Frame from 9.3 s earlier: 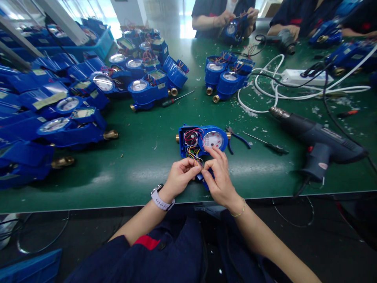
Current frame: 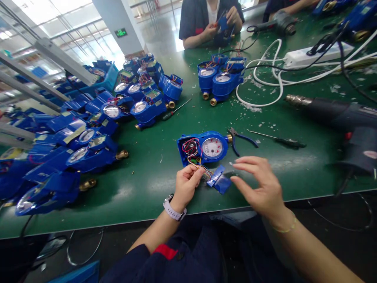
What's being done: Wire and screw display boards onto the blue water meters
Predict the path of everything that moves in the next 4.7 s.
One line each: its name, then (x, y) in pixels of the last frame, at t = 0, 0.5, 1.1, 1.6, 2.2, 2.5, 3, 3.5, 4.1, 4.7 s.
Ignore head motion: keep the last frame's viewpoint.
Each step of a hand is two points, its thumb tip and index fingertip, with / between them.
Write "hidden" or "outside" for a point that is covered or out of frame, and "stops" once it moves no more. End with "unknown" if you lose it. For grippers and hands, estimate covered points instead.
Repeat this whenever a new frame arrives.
small blue display board with wires: (219, 181) (217, 180) (216, 180) (217, 181) (215, 183) (213, 183) (212, 185) (213, 186) (213, 189) (215, 186)
right hand: (235, 173)/(236, 166) (209, 174)/(209, 175) (211, 176)/(210, 180) (209, 176)/(206, 177) (208, 177)/(207, 180) (207, 176)/(207, 182) (210, 178)/(209, 183) (209, 178)/(208, 181) (208, 177)/(205, 179) (206, 175)/(203, 178)

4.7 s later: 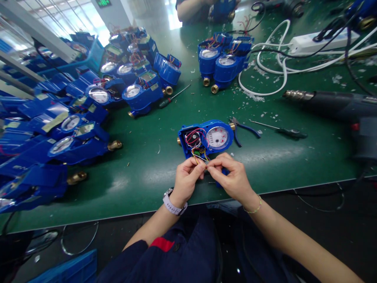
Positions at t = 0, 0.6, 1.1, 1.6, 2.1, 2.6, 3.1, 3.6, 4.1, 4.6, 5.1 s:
small blue display board with wires: (219, 177) (222, 174) (222, 175) (222, 176) (221, 175) (214, 184) (223, 176) (222, 175) (224, 174) stops
left hand: (205, 164)/(204, 168) (205, 163)/(203, 168) (206, 164)/(203, 169) (205, 163)/(203, 168) (205, 164)/(203, 168) (200, 161)/(200, 166) (207, 167)/(204, 165) (208, 167)/(204, 169) (208, 165)/(204, 169) (207, 166)/(206, 167) (212, 169)/(211, 171)
right hand: (209, 166)/(207, 169) (211, 167)/(209, 170) (211, 167)/(210, 170) (209, 168)/(209, 172) (208, 167)/(209, 173) (212, 174)/(210, 171) (214, 171)/(209, 170) (212, 169)/(212, 174) (214, 169)/(213, 173) (216, 169)/(215, 174) (216, 170)/(216, 175)

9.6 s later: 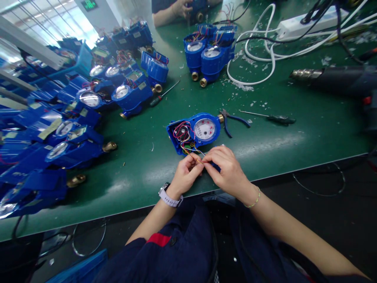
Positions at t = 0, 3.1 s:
small blue display board with wires: (214, 167) (213, 158)
left hand: (205, 163)/(200, 164) (185, 170)/(188, 171)

